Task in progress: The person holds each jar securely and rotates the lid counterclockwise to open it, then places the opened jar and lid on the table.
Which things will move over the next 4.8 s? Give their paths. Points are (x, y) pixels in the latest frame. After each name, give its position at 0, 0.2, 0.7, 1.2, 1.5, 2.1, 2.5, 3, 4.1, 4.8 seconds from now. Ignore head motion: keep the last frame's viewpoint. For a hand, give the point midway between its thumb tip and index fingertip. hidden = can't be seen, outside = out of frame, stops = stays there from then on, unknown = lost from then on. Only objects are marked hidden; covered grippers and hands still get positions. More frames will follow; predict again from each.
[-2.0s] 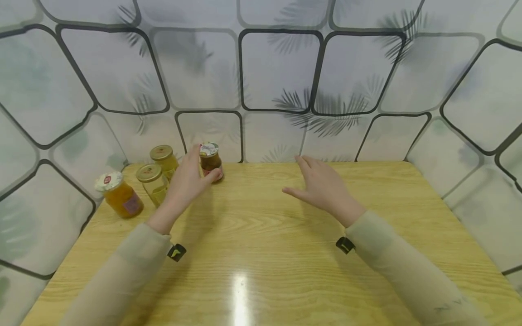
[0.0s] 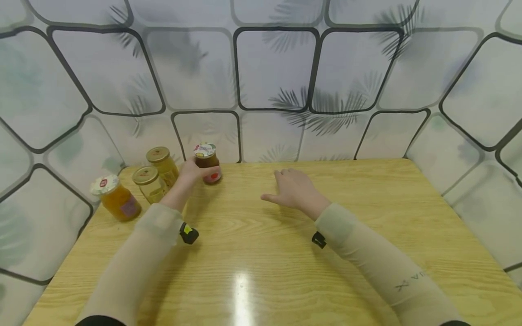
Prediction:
small jam jar with pink label: (210, 167) (210, 167) (210, 165) (210, 165) (211, 166) (224, 167) (239, 170) (255, 175) (268, 184) (270, 184)
white patterned jar lid: (205, 150) (205, 149) (206, 149) (205, 149) (207, 150) (220, 151) (235, 153) (254, 158) (266, 166) (268, 165)
left hand: (212, 162) (212, 161) (214, 162) (213, 163) (215, 164) (227, 166) (243, 168) (260, 175) (276, 184) (277, 184)
right hand: (269, 184) (269, 187) (269, 191) (270, 199) (272, 200) (272, 188) (272, 179) (270, 163) (263, 174) (262, 166)

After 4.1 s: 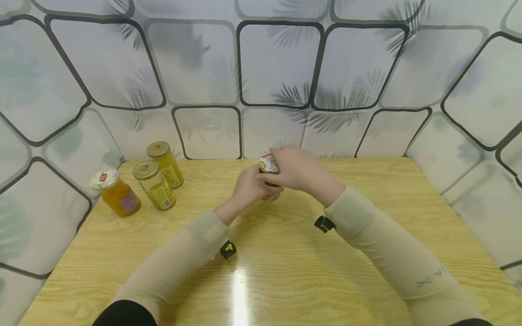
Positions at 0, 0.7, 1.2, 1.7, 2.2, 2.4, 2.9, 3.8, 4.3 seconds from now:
white patterned jar lid: (268, 163) (271, 162) (273, 161) (274, 163) (273, 162) (273, 162) (271, 163) (273, 160) (277, 155)
right hand: (265, 171) (264, 163) (267, 162) (268, 164) (270, 161) (273, 161) (270, 163) (272, 160) (276, 155)

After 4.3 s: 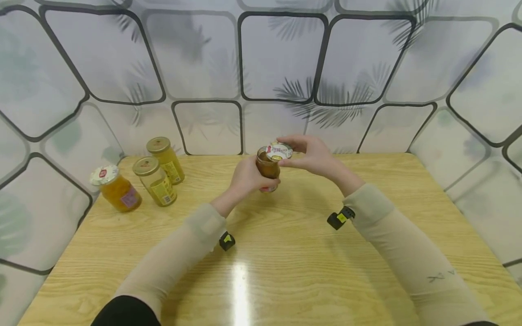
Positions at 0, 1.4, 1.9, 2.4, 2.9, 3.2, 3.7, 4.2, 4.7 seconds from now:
white patterned jar lid: (279, 151) (290, 154) (289, 164) (289, 169) (291, 174) stops
left hand: (273, 172) (265, 166) stops
right hand: (278, 151) (290, 154) (288, 164) (288, 168) (290, 173) (290, 176) stops

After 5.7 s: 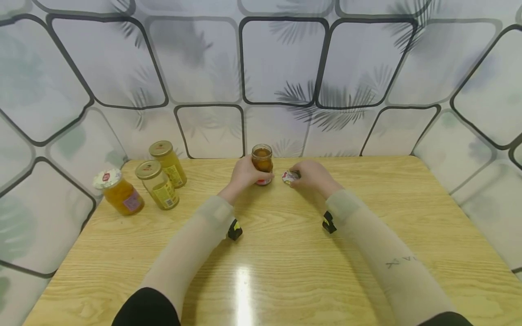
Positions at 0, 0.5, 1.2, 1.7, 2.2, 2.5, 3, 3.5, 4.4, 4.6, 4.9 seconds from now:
left hand: (267, 169) (267, 169) (266, 168) (267, 165) (266, 161) (257, 153) (230, 141) (188, 138) (151, 148) (149, 151) (150, 156)

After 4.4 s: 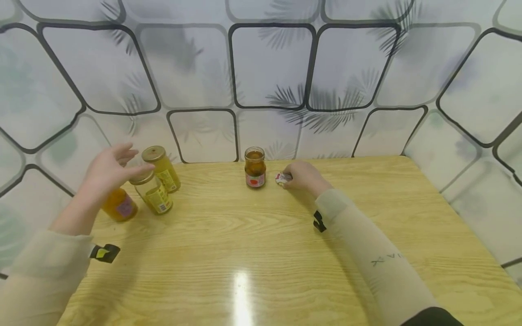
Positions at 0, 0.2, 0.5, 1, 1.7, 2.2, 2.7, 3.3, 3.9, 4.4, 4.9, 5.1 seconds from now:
yellow jar with gold lid: (153, 191) (153, 191) (153, 191) (153, 191) (150, 190) (152, 189) (153, 189) (153, 188) (152, 190) (150, 189) (152, 178) (157, 171)
left hand: (143, 152) (141, 155) (142, 161) (145, 171) (154, 181) (159, 187) (160, 188) (160, 188) (161, 188) (162, 190) (169, 181) (174, 176)

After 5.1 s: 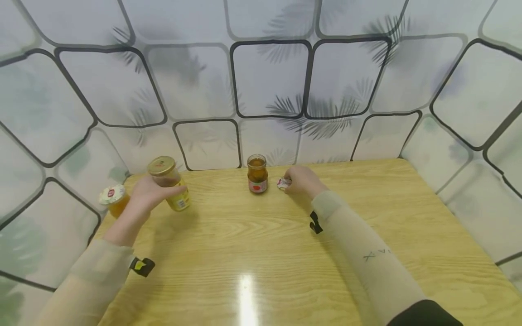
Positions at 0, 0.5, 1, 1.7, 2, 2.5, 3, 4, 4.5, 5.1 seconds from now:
yellow jar with gold lid: (170, 183) (197, 176) (223, 174) (245, 183) (247, 184) (253, 187) (255, 187) (260, 192) stops
left hand: (181, 183) (207, 178) (232, 178) (252, 186) (254, 185) (261, 186) (265, 186) (266, 195) (267, 198) (267, 199)
right hand: (286, 187) (287, 188) (287, 173) (277, 154) (271, 147) (253, 156) (244, 170) (249, 175) (251, 178) (251, 180)

